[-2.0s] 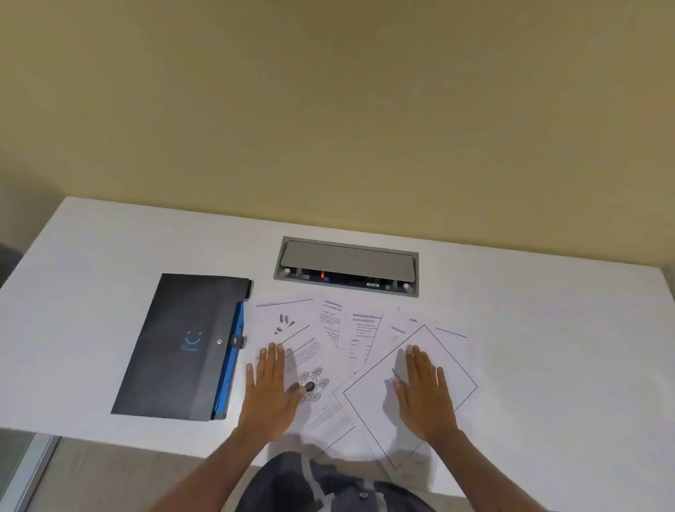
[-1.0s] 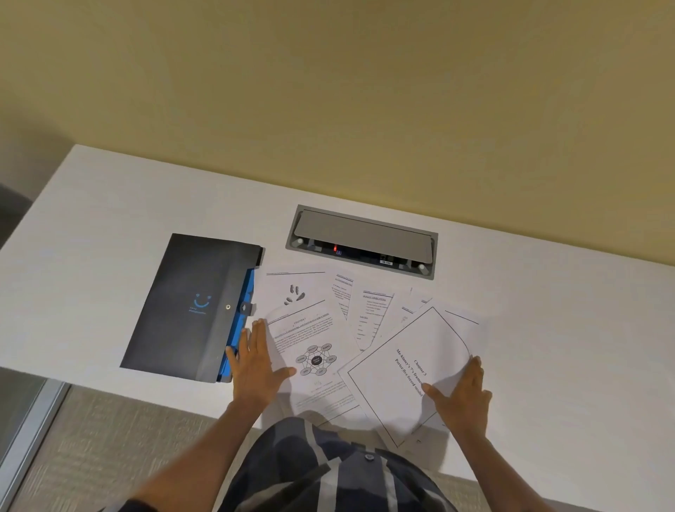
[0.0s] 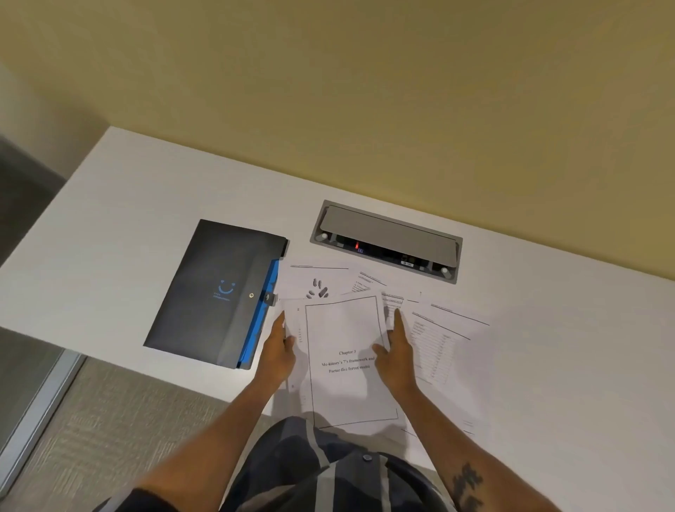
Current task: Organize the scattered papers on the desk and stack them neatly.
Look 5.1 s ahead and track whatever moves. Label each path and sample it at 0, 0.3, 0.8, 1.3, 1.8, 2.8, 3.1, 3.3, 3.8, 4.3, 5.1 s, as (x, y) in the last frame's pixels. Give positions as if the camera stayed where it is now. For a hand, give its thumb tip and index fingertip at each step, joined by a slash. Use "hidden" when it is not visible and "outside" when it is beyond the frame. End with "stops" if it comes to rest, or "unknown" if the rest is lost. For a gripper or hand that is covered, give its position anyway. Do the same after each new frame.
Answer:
paper stack with bordered chapter title page: (347, 361) (332, 365) (322, 365) (322, 367) (335, 373) (359, 372) (361, 383) (359, 389) (344, 386) (341, 383) (368, 374)
sheet with printed table: (435, 369) (435, 369) (428, 370) (426, 377) (421, 383) (434, 378) hidden hidden hidden hidden hidden
sheet with sunburst drawings: (470, 336) (470, 336) (470, 336) (470, 336) (470, 336) (470, 336) (470, 336) (470, 336) (448, 367) (444, 373) (451, 364)
left hand: (299, 335)/(291, 316) (299, 336)/(289, 328) (286, 339)/(276, 333) (283, 343)/(276, 339) (295, 348)/(285, 341) (316, 328)/(313, 329) (317, 334)/(312, 348) (319, 339)/(316, 351) (308, 345)/(302, 346) (301, 347)/(299, 346) (326, 326)/(325, 335)
right hand: (374, 345)/(398, 311) (360, 345)/(383, 315) (442, 374)/(484, 333) (443, 381)/(485, 337) (440, 391)/(470, 342) (430, 339)/(426, 345) (412, 346)/(400, 339) (410, 348)/(398, 345) (448, 357)/(469, 307) (455, 379)/(476, 323) (465, 353)/(460, 339)

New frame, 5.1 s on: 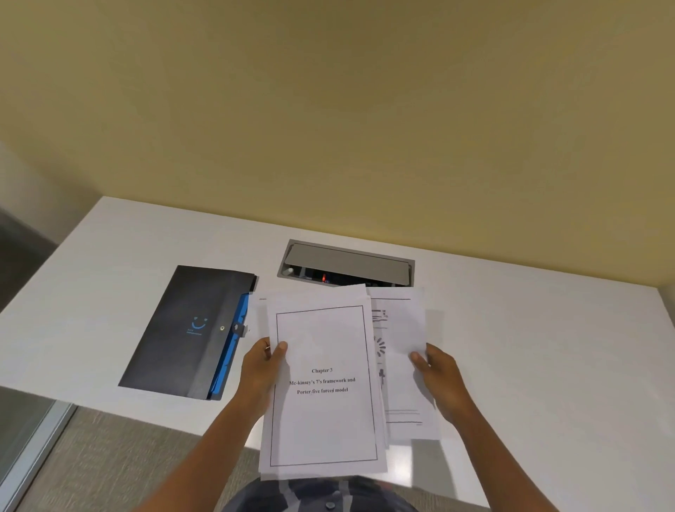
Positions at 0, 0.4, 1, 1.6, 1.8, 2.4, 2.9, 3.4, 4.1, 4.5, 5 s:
paper stack with bordered chapter title page: (323, 382) (327, 397) (288, 408) (293, 400) (296, 392) (307, 385) (288, 397) (267, 399) (267, 393) (273, 388) (264, 395)
text sheet with headings and lists: (347, 337) (347, 337) (367, 369) (368, 379) (372, 374) (353, 355) hidden hidden hidden hidden hidden
text sheet with paragraphs: (334, 306) (334, 306) (334, 306) (334, 306) (334, 306) (334, 306) (334, 306) (326, 340) (334, 355) (323, 345) hidden
left hand: (282, 341)/(283, 350) (286, 357)/(285, 369) (243, 384)/(245, 384) (248, 374)/(250, 375) (253, 368)/(255, 369) (263, 362)/(267, 371) (245, 385)/(247, 380) (219, 397)/(224, 392) (220, 387)/(223, 380) (228, 377)/(237, 367) (222, 395)/(224, 384)
right hand: (413, 355)/(407, 342) (362, 375)/(352, 364) (380, 372)/(398, 314) (387, 380)/(399, 341) (388, 373)/(400, 375) (350, 356)/(343, 349) (351, 343)/(362, 330) (346, 367)/(369, 321) (358, 353)/(357, 348) (336, 344)/(326, 336) (296, 352)/(286, 358)

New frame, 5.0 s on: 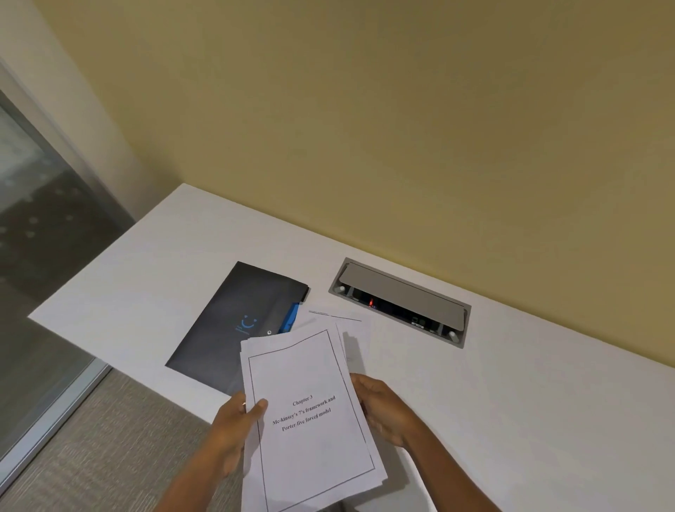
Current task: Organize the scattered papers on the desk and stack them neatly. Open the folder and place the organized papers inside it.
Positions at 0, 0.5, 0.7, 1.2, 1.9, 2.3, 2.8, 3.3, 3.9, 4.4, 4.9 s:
paper stack with bordered chapter title page: (306, 415) (279, 422) (273, 417) (277, 408) (318, 398) (334, 393) (367, 351) (380, 364) (381, 366) (385, 365) (398, 386)
sheet with petal drawings: (340, 325) (331, 355) (331, 353) (330, 351) hidden hidden hidden hidden hidden hidden hidden
left hand: (265, 403)/(268, 392) (235, 418)/(239, 406) (230, 414)/(233, 403) (236, 405)/(238, 395) (277, 385)/(286, 374) (298, 380)/(302, 368) (334, 341)/(331, 326) (348, 357)/(340, 334) (346, 363)/(340, 342) (346, 366)/(345, 344) (275, 374)/(269, 345)
right hand: (346, 378)/(333, 381) (346, 362)/(368, 315) (348, 370)/(367, 315) (349, 371)/(360, 333) (361, 382)/(355, 369) (379, 360)/(364, 365) (400, 359)/(404, 341) (401, 381)/(412, 368) (400, 380)/(407, 371) (403, 381)/(408, 373) (416, 403)/(416, 398)

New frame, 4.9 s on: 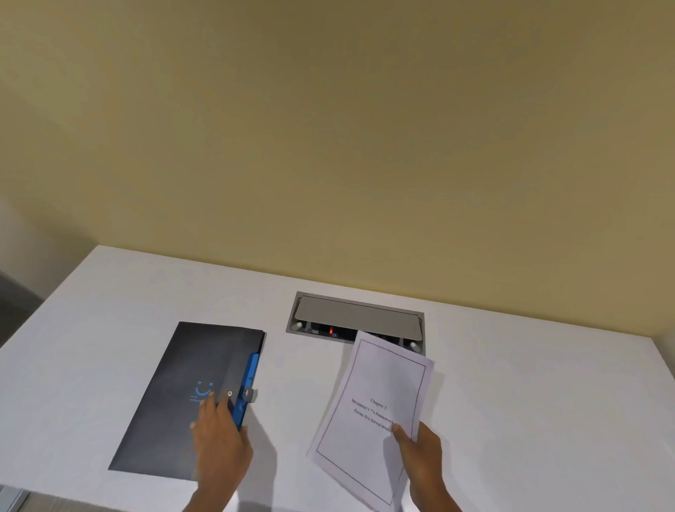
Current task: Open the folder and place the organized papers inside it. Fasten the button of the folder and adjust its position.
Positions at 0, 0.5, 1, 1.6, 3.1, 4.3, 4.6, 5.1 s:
black folder with blue smiley: (190, 399) (190, 398) (185, 395) (297, 407) (371, 414) (364, 423) (355, 424) (355, 422)
paper stack with bordered chapter title page: (374, 415) (385, 446) (394, 452) (454, 442) (377, 411) hidden hidden hidden
left hand: (244, 440)/(232, 409) (232, 448)/(213, 405) (223, 430)/(209, 392) (287, 415)/(297, 383) (358, 423)/(353, 390) (387, 440)/(384, 401) (381, 471)/(372, 421) (356, 466)/(340, 418)
right hand: (395, 428)/(393, 423) (409, 460)/(406, 455) (418, 470)/(420, 462) (479, 460)/(479, 451) (381, 396)/(383, 397) (412, 430)/(408, 433) (429, 459)/(425, 455) (395, 429)/(391, 430)

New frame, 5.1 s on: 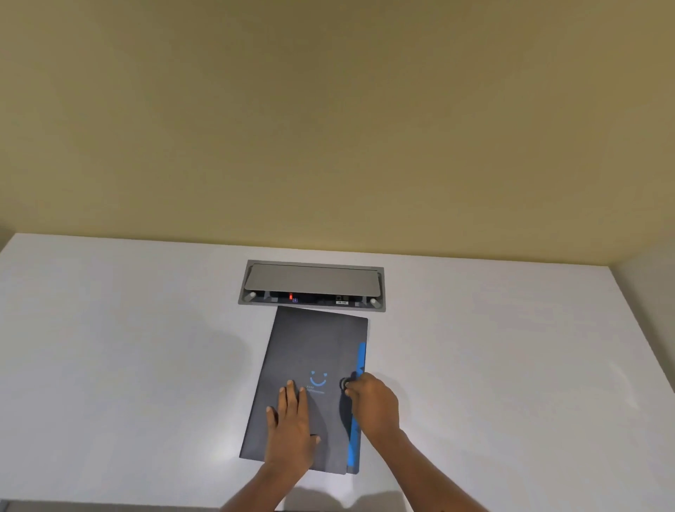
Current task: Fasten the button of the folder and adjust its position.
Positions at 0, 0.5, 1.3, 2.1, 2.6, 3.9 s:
black folder with blue smiley: (309, 387) (309, 387) (309, 387) (287, 392) (177, 393) (181, 293)
left hand: (317, 427)/(299, 383) (318, 428)/(300, 384) (305, 410)/(285, 373) (233, 402)/(237, 403) (113, 416)/(123, 419) (133, 295)/(136, 302)
right hand: (353, 388)/(351, 388) (350, 383)/(353, 375) (349, 383)/(354, 379) (344, 411)/(336, 402) (237, 394)/(230, 387) (211, 311)/(225, 298)

